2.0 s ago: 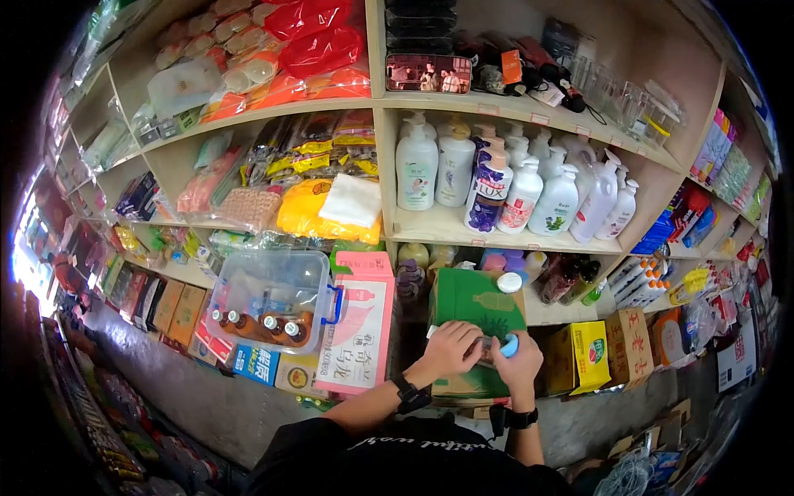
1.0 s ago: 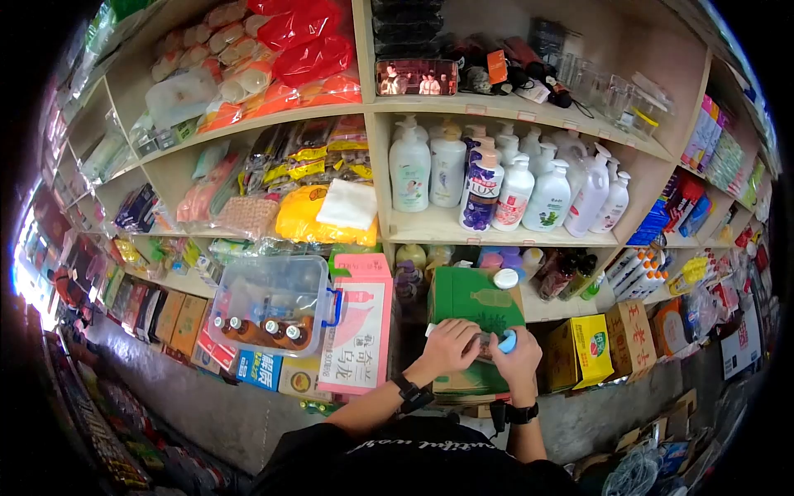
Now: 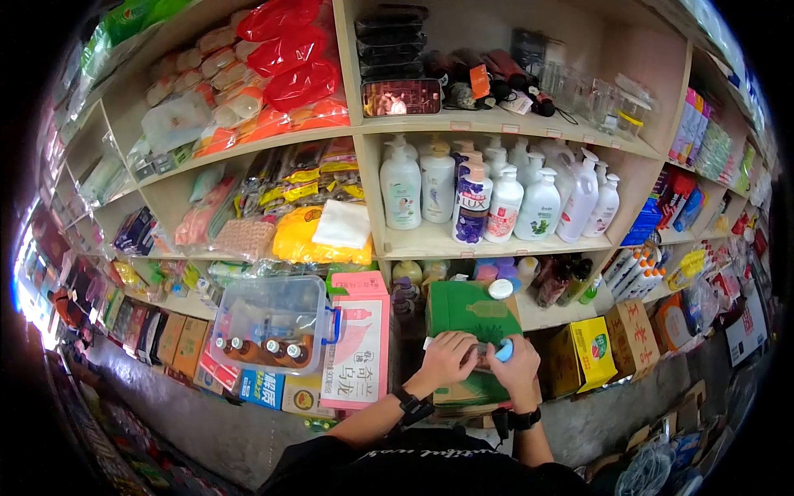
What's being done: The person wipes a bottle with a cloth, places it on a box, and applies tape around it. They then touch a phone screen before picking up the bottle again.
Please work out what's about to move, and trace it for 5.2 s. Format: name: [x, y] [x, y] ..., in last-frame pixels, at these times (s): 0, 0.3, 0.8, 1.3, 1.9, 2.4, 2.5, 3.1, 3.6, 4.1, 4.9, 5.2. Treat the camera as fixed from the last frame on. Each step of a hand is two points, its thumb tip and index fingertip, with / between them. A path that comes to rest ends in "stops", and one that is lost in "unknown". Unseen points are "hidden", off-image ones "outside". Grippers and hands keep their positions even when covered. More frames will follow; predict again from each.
light blue cloth: [504, 351] [504, 351] [501, 351] [503, 353] [506, 351] [508, 350] [506, 352] [497, 356] [485, 356] [483, 361] [493, 359] [492, 358]
right hand: [490, 343]/[506, 338] [490, 343]/[506, 337] [490, 342]/[507, 339] [490, 342]/[506, 338] [490, 343]/[506, 338] [488, 345]/[505, 337] [483, 350]/[504, 338] [475, 373]/[492, 339] [471, 366]/[485, 340] stops

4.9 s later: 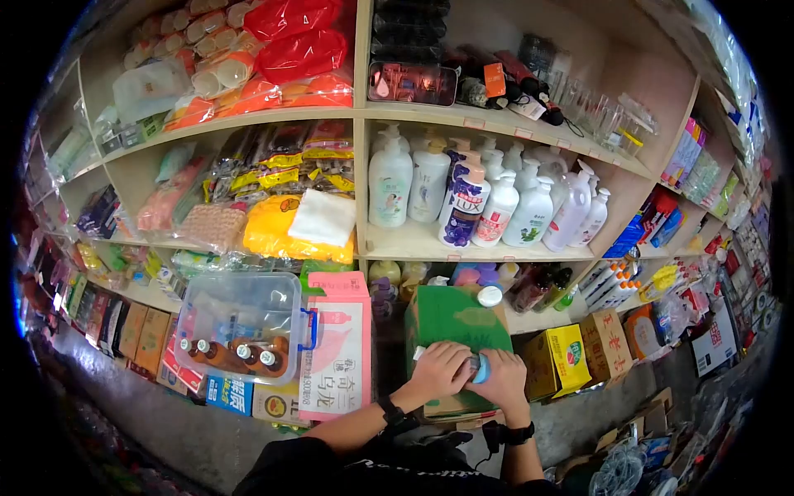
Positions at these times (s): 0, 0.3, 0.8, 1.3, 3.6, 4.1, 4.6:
left hand: [467, 360]/[468, 350] [465, 362]/[460, 346] [458, 375]/[458, 344] [453, 379]/[459, 348] unknown
right hand: [466, 377]/[482, 351] [460, 378]/[482, 352] [461, 388]/[487, 353] [482, 361]/[489, 356] unknown

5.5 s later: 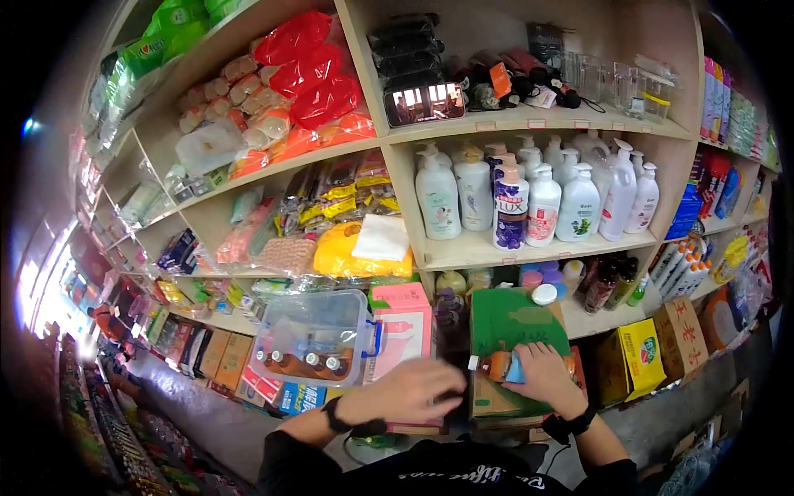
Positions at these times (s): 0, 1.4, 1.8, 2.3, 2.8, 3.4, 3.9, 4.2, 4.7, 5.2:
amber tea bottle with white cap: [514, 367] [514, 367] [513, 368] [514, 368] [533, 368] stops
light blue cloth: [515, 368] [515, 367] [516, 367] [522, 373] [565, 361] [580, 348] [582, 359] stops
left hand: [454, 405]/[462, 386] outside [398, 426]/[400, 419] [513, 386]/[534, 328] [519, 386]/[536, 349] stops
right hand: [505, 384]/[516, 349] [505, 384]/[516, 349] [507, 382]/[518, 347] [505, 387]/[520, 353] [539, 372]/[568, 342] [569, 340]/[569, 338] [574, 348]/[573, 350] stops

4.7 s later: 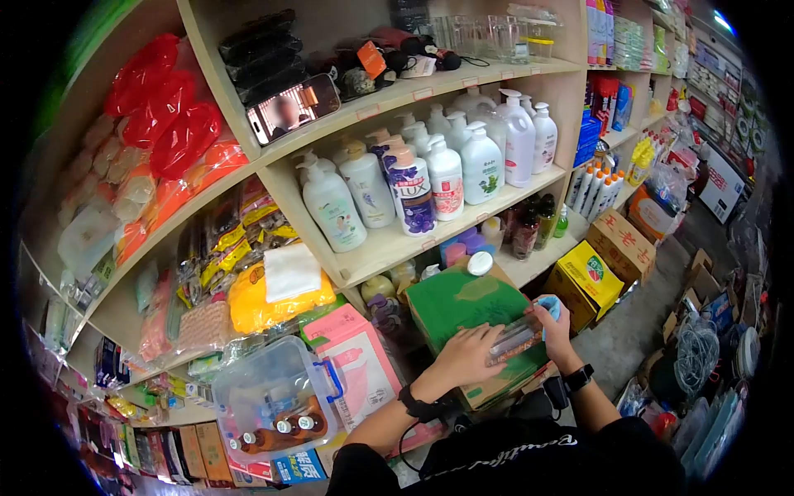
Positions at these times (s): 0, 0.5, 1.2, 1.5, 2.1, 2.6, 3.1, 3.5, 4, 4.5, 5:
light blue cloth: [548, 308] [547, 307] [547, 307] [547, 307] [547, 307] [523, 335] [507, 326] [512, 331] stops
right hand: [536, 303]/[534, 302] [535, 303]/[533, 301] [534, 303]/[533, 302] [533, 303]/[533, 299] [534, 301]/[533, 299] [509, 351]/[515, 317] [499, 321]/[508, 321] stops

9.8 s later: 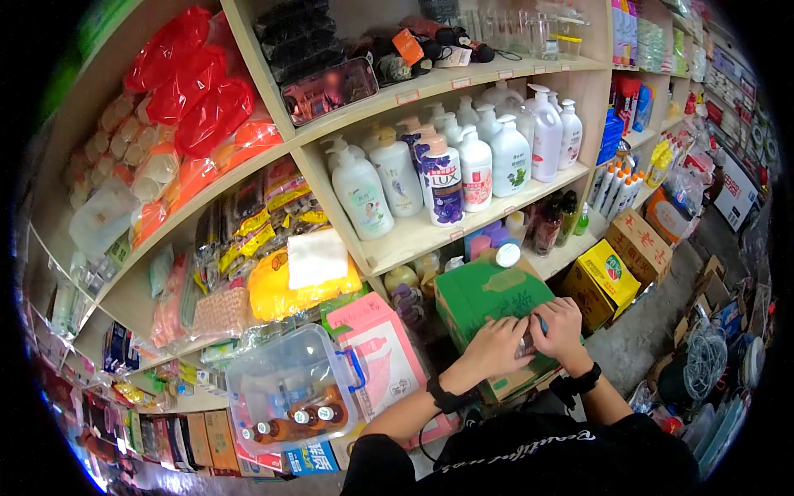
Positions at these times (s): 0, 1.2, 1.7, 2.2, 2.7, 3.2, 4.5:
light blue cloth: [542, 325] [542, 326] [554, 315] [561, 306] [559, 309] [556, 307] [532, 316]
left hand: [528, 354]/[524, 316] [527, 356]/[523, 315] [526, 351]/[510, 327] [571, 402]/[578, 386] [576, 403]/[569, 408] [571, 404]/[586, 383] [522, 345]/[504, 318]
right hand: [532, 315]/[538, 315] [532, 316]/[536, 314] [542, 299]/[543, 310] [565, 271]/[559, 294] [561, 273]/[554, 295] [558, 272]/[551, 294] [522, 308]/[530, 309]

